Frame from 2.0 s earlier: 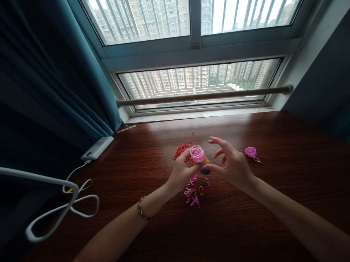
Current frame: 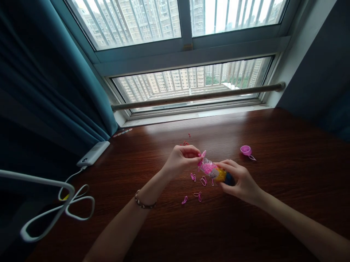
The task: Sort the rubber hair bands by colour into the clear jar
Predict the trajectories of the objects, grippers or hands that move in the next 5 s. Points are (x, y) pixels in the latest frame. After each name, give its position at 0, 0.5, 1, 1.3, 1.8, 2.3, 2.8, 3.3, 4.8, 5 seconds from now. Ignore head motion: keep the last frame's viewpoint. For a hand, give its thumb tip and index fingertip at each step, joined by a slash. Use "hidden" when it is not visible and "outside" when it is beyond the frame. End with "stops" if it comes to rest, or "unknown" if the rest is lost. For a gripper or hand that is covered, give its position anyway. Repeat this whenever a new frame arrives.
clear plastic jar: (217, 172) (217, 175) (217, 168) (220, 163) (220, 164) (220, 164) (220, 164) (220, 165) (216, 175) (216, 175)
pink rubber hair bands: (201, 179) (201, 179) (201, 179) (200, 180) (205, 186) (199, 191) (198, 190) (202, 192) (206, 188) (206, 188)
left hand: (204, 159)/(203, 157) (202, 168)/(207, 174) (196, 163)/(197, 161) (197, 179)/(191, 176) (206, 205)/(215, 185) (190, 201)/(201, 181) (196, 203)/(197, 188) (200, 200)/(200, 190) (201, 169)/(203, 169) (202, 168)/(201, 169)
right hand: (223, 182)/(213, 167) (222, 184)/(212, 168) (221, 181)/(214, 166) (225, 174)/(221, 160) (224, 175)/(220, 161) (225, 175)/(221, 160) (225, 175)/(221, 160) (225, 176)/(220, 160) (222, 185)/(212, 169) (222, 186)/(212, 170)

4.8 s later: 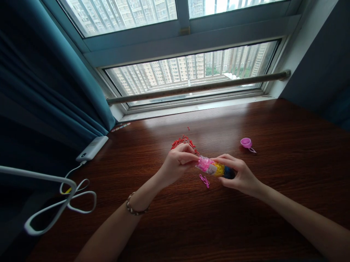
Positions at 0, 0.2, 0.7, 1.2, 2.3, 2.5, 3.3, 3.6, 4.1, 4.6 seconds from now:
clear plastic jar: (214, 168) (214, 168) (220, 155) (219, 157) (214, 168) (217, 163) (216, 161) (223, 151) (230, 143) (230, 143)
pink rubber hair bands: (205, 180) (205, 180) (205, 181) (209, 183) (200, 160) (207, 157) (208, 157) hidden hidden hidden
left hand: (199, 162)/(201, 163) (200, 161)/(199, 163) (207, 189)/(206, 172) (206, 183)/(207, 186) (200, 161)/(203, 161) (203, 166)/(208, 158) (203, 169)/(208, 158) (200, 182)/(199, 177) (196, 189)/(199, 191) (201, 172)/(202, 173)
right hand: (220, 178)/(210, 162) (220, 179)/(210, 163) (222, 165)/(220, 151) (222, 166)/(218, 152) (219, 177)/(210, 161) (220, 173)/(213, 156) (220, 172)/(214, 156) (223, 160)/(224, 147) (228, 151)/(232, 140) (227, 152)/(232, 140)

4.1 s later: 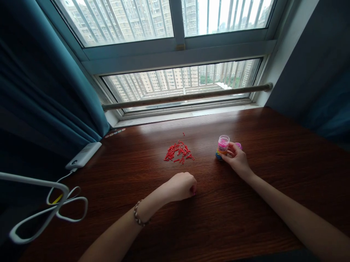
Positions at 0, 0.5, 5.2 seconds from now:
clear plastic jar: (222, 148) (223, 148) (220, 159)
left hand: (192, 192)/(194, 195) (196, 174)/(196, 175) (141, 259)/(148, 248)
right hand: (220, 154)/(224, 145) (220, 155)/(224, 145) (230, 155)/(233, 144)

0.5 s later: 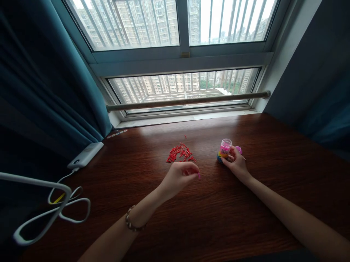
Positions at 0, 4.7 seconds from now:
clear plastic jar: (224, 151) (224, 160)
left hand: (200, 175)/(201, 176) (153, 251)/(160, 240)
right hand: (221, 158)/(226, 148) (233, 157)/(236, 147)

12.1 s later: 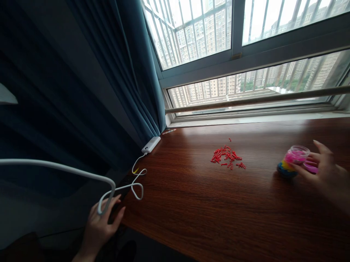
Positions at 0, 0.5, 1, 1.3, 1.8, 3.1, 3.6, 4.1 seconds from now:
clear plastic jar: (292, 162) (276, 178) (272, 163) (274, 172) (279, 171) (285, 160) stops
smartphone: (107, 205) (114, 205) (114, 205) (114, 205) (114, 205) (114, 205) (117, 199) (119, 195)
left hand: (129, 209)/(132, 200) (263, 202)/(252, 167) (265, 173)/(259, 157) (268, 180)/(264, 164) (281, 185)/(274, 169) unknown
right hand: (292, 166)/(316, 142) (284, 183)/(300, 156) (298, 180)/(288, 160) (288, 187)/(275, 171) (293, 176)/(301, 163) (237, 155)/(234, 144) (228, 162)/(224, 154) (237, 167)/(234, 157)

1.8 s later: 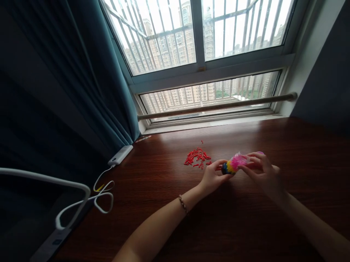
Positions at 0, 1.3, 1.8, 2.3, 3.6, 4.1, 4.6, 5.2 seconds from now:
clear plastic jar: (234, 164) (240, 155) stops
red rubber hair bands: (197, 158) (197, 158) (192, 159) (195, 160) hidden (194, 177) stops
smartphone: (50, 245) (50, 245) (60, 232) (66, 223) (53, 233) (65, 224) (73, 217) (66, 223)
right hand: (241, 167)/(246, 155) (203, 155)/(201, 146) (198, 163)/(196, 156) (205, 167)/(203, 158) unknown

